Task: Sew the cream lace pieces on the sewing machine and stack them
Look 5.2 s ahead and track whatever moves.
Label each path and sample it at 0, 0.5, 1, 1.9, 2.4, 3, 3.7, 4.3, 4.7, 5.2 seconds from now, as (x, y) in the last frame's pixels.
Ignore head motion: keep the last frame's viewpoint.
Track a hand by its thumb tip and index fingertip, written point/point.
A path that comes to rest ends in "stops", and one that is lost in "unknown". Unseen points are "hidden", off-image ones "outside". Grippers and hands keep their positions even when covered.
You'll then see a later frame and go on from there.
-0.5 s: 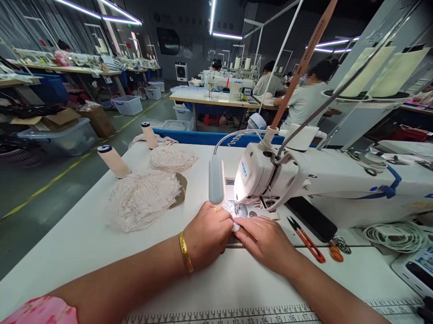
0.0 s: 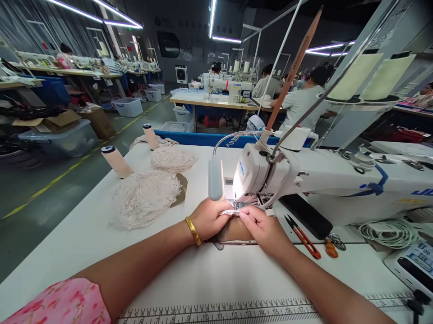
cream lace piece: (231, 212) (231, 211) (230, 214) (230, 211) (230, 212) (230, 210) (230, 210) (229, 205) (230, 202) (227, 214)
left hand: (228, 213)/(233, 218) (226, 211)/(232, 216) (230, 232)/(235, 238) (230, 226)/(234, 231) (229, 228)/(234, 231) (228, 226)/(232, 232) (228, 227)/(232, 231) (229, 220)/(231, 225) (229, 219)/(230, 222) (230, 226)/(223, 216)
right hand: (242, 212)/(238, 217) (246, 211)/(240, 215) (249, 227)/(240, 229) (250, 221)/(239, 220) (249, 222)/(239, 221) (249, 226)/(238, 225) (249, 226)/(237, 225) (248, 222)/(237, 222) (247, 221)/(237, 220) (242, 228)/(231, 221)

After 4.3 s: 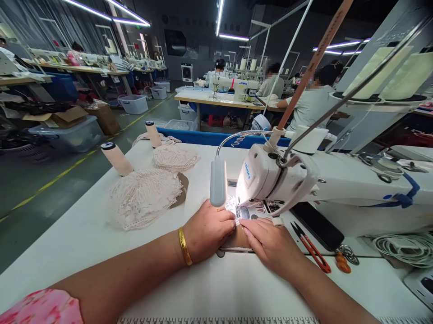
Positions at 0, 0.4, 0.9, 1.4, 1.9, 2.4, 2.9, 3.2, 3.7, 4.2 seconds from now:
cream lace piece: (232, 209) (233, 206) (229, 218) (243, 230) (249, 226) (247, 225) (248, 224) (248, 224) (248, 221) (248, 216)
left hand: (231, 225)/(233, 231) (231, 224)/(232, 227) (231, 231)/(224, 220) (224, 226)/(221, 232) (232, 232)/(238, 235) (233, 233)/(236, 239) (234, 234)/(239, 240) (232, 234)/(240, 238) (233, 231)/(239, 234) (234, 226)/(236, 230)
right hand: (252, 228)/(240, 228) (251, 227)/(240, 225) (245, 235)/(233, 226) (262, 221)/(256, 221) (270, 223)/(259, 230) (260, 234)/(245, 238) (263, 234)/(254, 242) (263, 233)/(252, 239) (262, 229)/(248, 229) (264, 224)/(249, 223)

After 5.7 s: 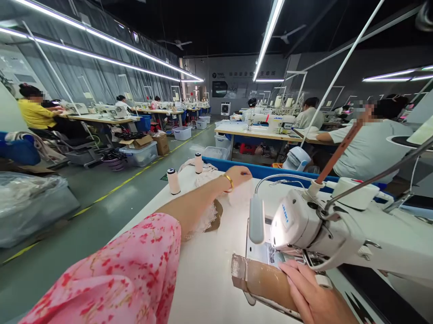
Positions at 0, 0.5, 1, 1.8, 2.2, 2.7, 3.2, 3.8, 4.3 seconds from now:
cream lace piece: hidden hidden hidden outside outside (273, 308) (278, 311) stops
right hand: (300, 282)/(280, 268) (305, 288)/(279, 276) (300, 287)/(280, 272) (291, 277)/(280, 269) (273, 298)/(272, 296) (279, 289)/(279, 284) (287, 291)/(285, 295) (286, 289)/(282, 285) (287, 285)/(287, 293)

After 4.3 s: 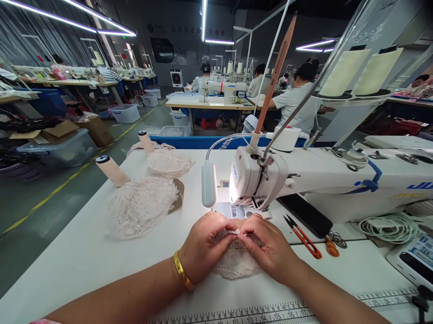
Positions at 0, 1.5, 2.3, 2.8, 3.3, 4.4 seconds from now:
cream lace piece: (236, 255) (238, 253) (236, 254) (234, 245) (232, 239) (241, 245)
right hand: (242, 234)/(242, 240) (244, 233)/(242, 238) (238, 234)/(237, 233) unknown

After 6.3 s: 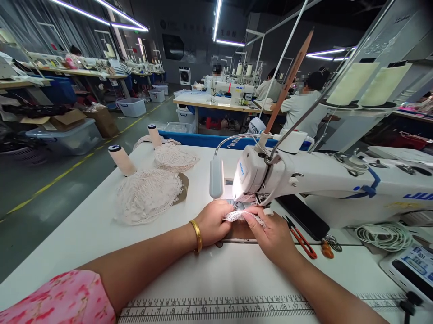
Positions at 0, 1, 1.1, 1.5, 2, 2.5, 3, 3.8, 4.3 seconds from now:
cream lace piece: (238, 216) (238, 216) (238, 216) (239, 218) (236, 221) (238, 225) (239, 220) (239, 211) (237, 214)
left hand: (229, 219)/(230, 223) (227, 215)/(228, 223) (228, 218)/(229, 222) (238, 223)/(229, 225) (237, 230)/(237, 239) (240, 237)/(239, 245) (238, 229)/(240, 238) (236, 215)/(235, 225) (234, 233)/(237, 236)
right hand: (248, 213)/(243, 215) (250, 212)/(247, 218) (250, 213)/(247, 220) (251, 213)/(248, 219) (239, 232)/(244, 240) (241, 245)/(256, 251) (243, 235)/(257, 244) (242, 224)/(236, 218) (253, 228)/(240, 238)

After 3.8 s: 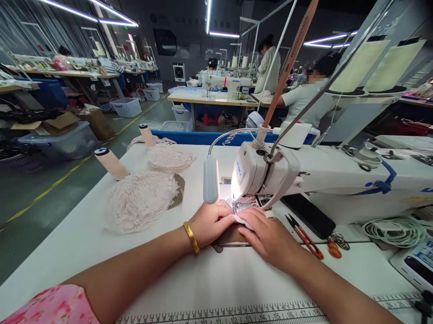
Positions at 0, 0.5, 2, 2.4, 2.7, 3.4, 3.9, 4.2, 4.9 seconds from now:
cream lace piece: (239, 213) (236, 216) (229, 200) (228, 203) (232, 232) (238, 237) (237, 226) (235, 219) (233, 211)
left hand: (236, 217)/(235, 228) (234, 237)/(238, 240) (229, 215)/(231, 220) (228, 217)/(228, 204) (231, 223)/(222, 231) (233, 232)/(234, 234) (230, 220)/(231, 223) (231, 237)/(236, 245) (229, 228)/(234, 233)
right hand: (243, 227)/(236, 221) (255, 231)/(241, 242) (253, 221)/(239, 213) (253, 222)/(238, 212) (248, 229)/(232, 227) (257, 228)/(248, 239) (258, 226)/(240, 221) (251, 231)/(237, 236) (251, 227)/(237, 230)

